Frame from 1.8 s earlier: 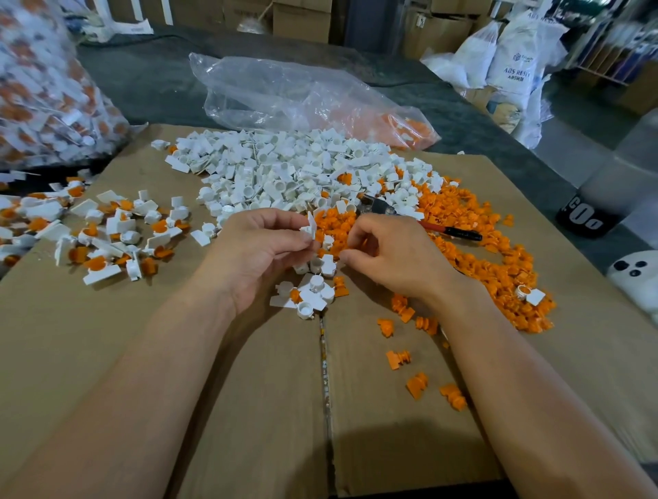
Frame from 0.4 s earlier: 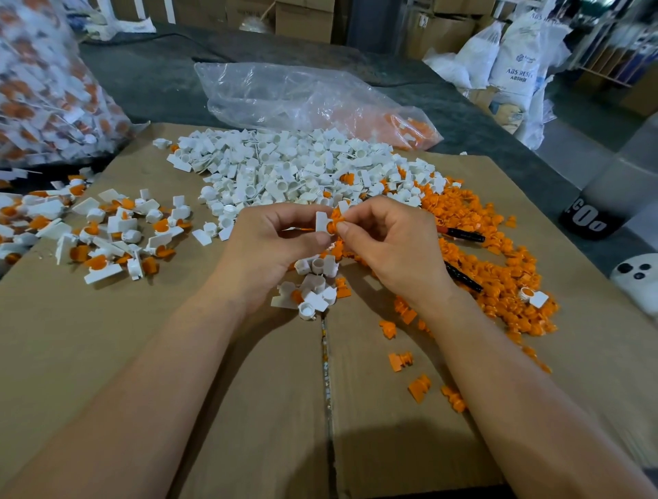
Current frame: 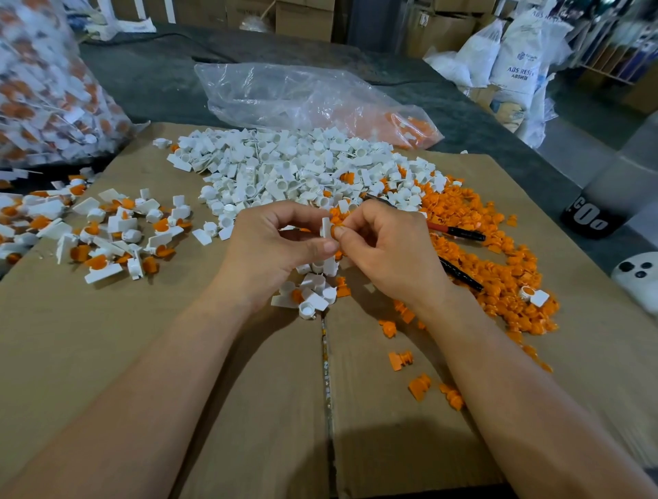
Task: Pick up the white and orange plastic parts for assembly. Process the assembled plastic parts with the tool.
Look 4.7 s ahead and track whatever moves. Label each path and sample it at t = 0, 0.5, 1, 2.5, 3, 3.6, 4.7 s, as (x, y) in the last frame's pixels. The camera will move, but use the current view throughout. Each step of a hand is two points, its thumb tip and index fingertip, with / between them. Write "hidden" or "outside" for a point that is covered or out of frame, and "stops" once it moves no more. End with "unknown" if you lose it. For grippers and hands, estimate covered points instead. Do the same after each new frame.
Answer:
red-handled pliers with taped neck: (434, 226) (434, 226) (434, 226) (434, 226) (434, 226) (434, 226) (405, 218)
white plastic part: (326, 228) (321, 221) (318, 219) (312, 220) (317, 225) (312, 223) (296, 212)
orange plastic part: (335, 230) (331, 227) (330, 227) (324, 227) (332, 233) (326, 230) (310, 212)
left hand: (340, 249)/(337, 218) (337, 236)/(337, 211) (329, 229)/(330, 212) (325, 233)/(315, 226) (328, 238)/(325, 235) (324, 238)/(318, 234) (311, 220)/(304, 214)
right hand: (332, 225)/(340, 234) (324, 235)/(333, 230) (320, 241)/(322, 208) (330, 246)/(319, 203) (328, 245)/(329, 203) (335, 231)/(338, 196) (411, 241)/(422, 208)

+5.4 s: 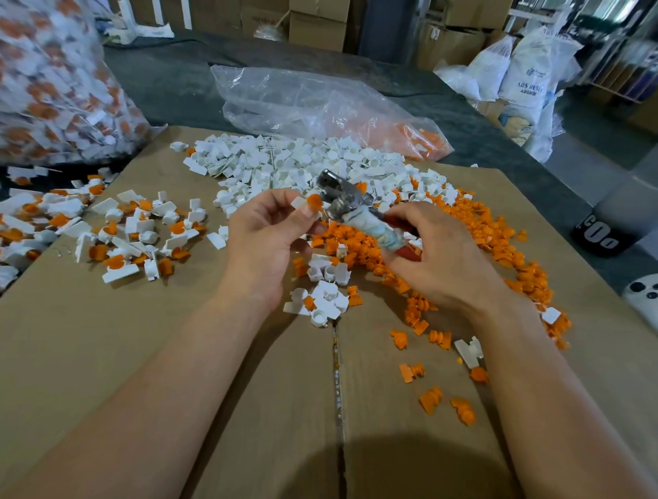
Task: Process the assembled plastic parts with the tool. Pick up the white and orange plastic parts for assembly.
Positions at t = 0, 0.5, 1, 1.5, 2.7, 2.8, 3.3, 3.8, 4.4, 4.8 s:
red-handled pliers with taped neck: (382, 231) (372, 237) (363, 242) (364, 242) (426, 234) (426, 235) (424, 236) (462, 244) stops
white plastic part: hidden hidden hidden hidden hidden hidden hidden (300, 226) (326, 241) (334, 238)
orange plastic part: hidden hidden hidden hidden hidden hidden hidden (352, 298) (354, 239) (341, 238)
left hand: (316, 207)/(310, 203) (316, 207)/(312, 205) (307, 214)/(305, 211) (307, 217)/(305, 211) (240, 215)/(242, 190) (239, 220)/(236, 197) (244, 219)/(250, 208) (306, 240)/(304, 204) (331, 242)/(336, 230) (342, 255)/(345, 228)
right hand: (377, 248)/(377, 211) (371, 256)/(376, 245) (375, 261)/(367, 248) (368, 262)/(366, 245) (407, 251)/(442, 215) (408, 252)/(440, 216) (405, 249)/(436, 214) (349, 305)/(336, 282) (356, 235)/(345, 223) (344, 236)/(338, 221)

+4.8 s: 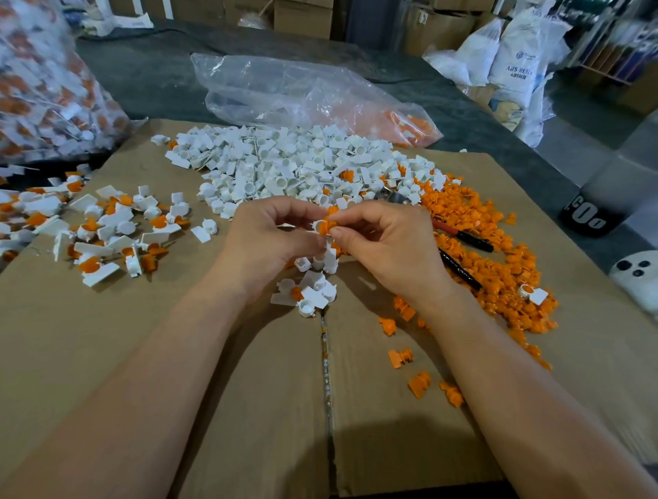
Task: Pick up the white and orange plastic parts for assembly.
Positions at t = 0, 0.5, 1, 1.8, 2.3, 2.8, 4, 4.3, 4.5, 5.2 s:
white plastic part: (319, 226) (329, 231) (331, 240) (320, 215) (316, 224) stops
orange plastic part: (326, 226) (338, 222) (338, 232) (332, 221) (327, 227) (328, 232) stops
left hand: (328, 243)/(330, 217) (334, 235)/(338, 218) (332, 242)/(338, 228) (323, 225)/(341, 201) (326, 235)/(322, 231) stops
right hand: (328, 225)/(322, 209) (337, 224)/(332, 217) (335, 232)/(331, 228) (329, 230)/(334, 190) (323, 239)/(326, 200) (325, 246)/(325, 194) (329, 248)/(322, 206) (327, 247)/(321, 202) (327, 243)/(326, 199) (327, 241)/(332, 189)

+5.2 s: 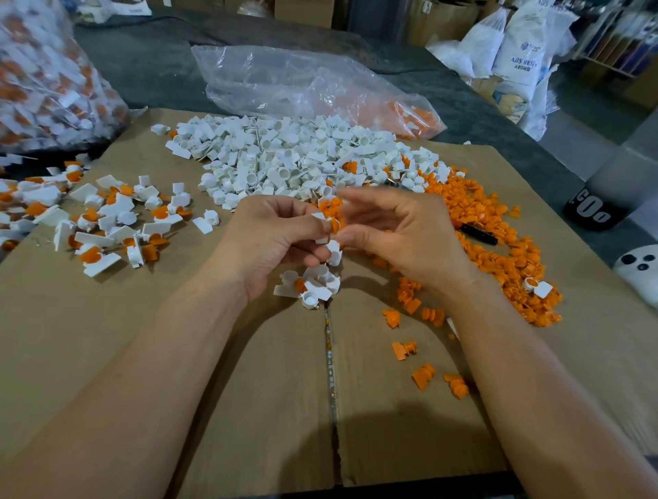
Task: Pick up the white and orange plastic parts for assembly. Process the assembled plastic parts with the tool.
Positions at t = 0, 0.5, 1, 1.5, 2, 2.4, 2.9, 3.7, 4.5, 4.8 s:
red-handled pliers with taped neck: (468, 230) (421, 219) (424, 212) (385, 199) (365, 215) (361, 217) (352, 221) (403, 198) (417, 215) (418, 216)
white plastic part: (320, 218) (317, 214) (311, 208) (291, 184) (284, 176) (283, 182) (276, 186) (217, 158) hidden hidden
orange plastic part: (334, 225) (330, 218) (325, 211) (307, 184) (300, 176) (299, 182) (291, 183) (226, 150) hidden hidden
left hand: (330, 230)/(325, 227) (327, 225)/(320, 221) (322, 217)/(315, 214) (302, 189)/(296, 187) (298, 181)/(292, 179) (296, 185)/(290, 186) (290, 192)/(284, 192) (228, 153)/(239, 164) (244, 187)/(242, 179) (261, 216)/(257, 200)
right hand: (331, 233)/(336, 180) (409, 242)/(440, 205) (428, 227)/(448, 219) (375, 213)/(382, 182) (354, 230)/(358, 208) (350, 235)/(356, 232) (347, 237)/(356, 234) (386, 213)/(408, 182) (402, 231)/(434, 201) (401, 234)/(430, 202)

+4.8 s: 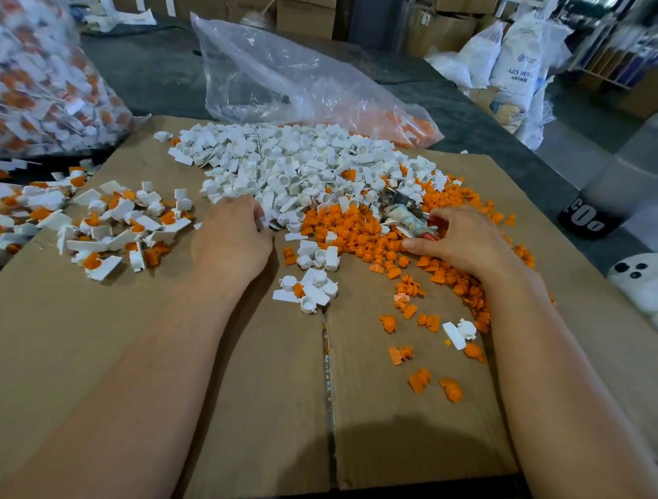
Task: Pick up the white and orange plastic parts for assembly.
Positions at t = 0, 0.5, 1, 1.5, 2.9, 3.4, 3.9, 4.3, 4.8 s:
red-handled pliers with taped neck: (415, 223) (440, 224) stops
white plastic part: hidden (279, 205) (296, 210) (320, 221) (337, 241) (334, 228) (335, 223) (331, 231) (325, 225)
orange plastic part: hidden hidden (376, 255) (362, 220) (345, 235) (343, 219) (348, 217) (342, 230) (337, 233)
left hand: (261, 222)/(258, 206) (289, 209)/(276, 193) (297, 221)/(304, 193) (315, 215)/(323, 206) (335, 239)/(342, 238) (333, 232)/(342, 235) (336, 225)/(342, 220) (331, 232)/(343, 232) (334, 239)/(327, 237)
right hand: (399, 241)/(427, 210) (366, 263)/(371, 247) (363, 263)/(367, 248) (348, 231)/(349, 204) (339, 230)/(337, 223) (342, 227)/(341, 185) (340, 232)/(344, 202) (332, 241)/(332, 210) (324, 251)/(330, 204)

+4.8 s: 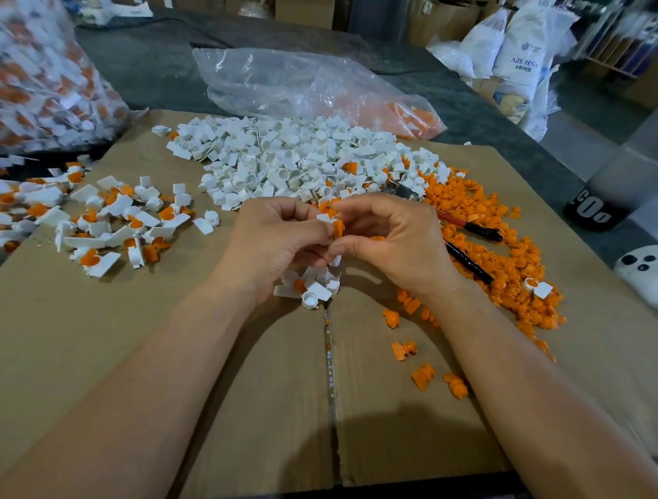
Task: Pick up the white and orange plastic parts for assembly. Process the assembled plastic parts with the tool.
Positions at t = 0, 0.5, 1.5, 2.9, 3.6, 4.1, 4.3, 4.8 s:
red-handled pliers with taped neck: (444, 216) (444, 216) (444, 216) (444, 216) (444, 216) (444, 216) (444, 216) (423, 220)
left hand: (336, 234)/(329, 232) (336, 234)/(330, 233) (333, 233)/(325, 231) (334, 243)/(331, 238) (334, 247)/(329, 244) (338, 243)/(331, 242) (334, 236)/(329, 234) (328, 224)/(321, 223)
right hand: (325, 246)/(331, 197) (330, 235)/(333, 192) (337, 239)/(335, 193) (332, 244)/(332, 201) (339, 237)/(333, 229) (339, 234)/(334, 228) (339, 226)/(336, 216) (412, 245)/(446, 209)

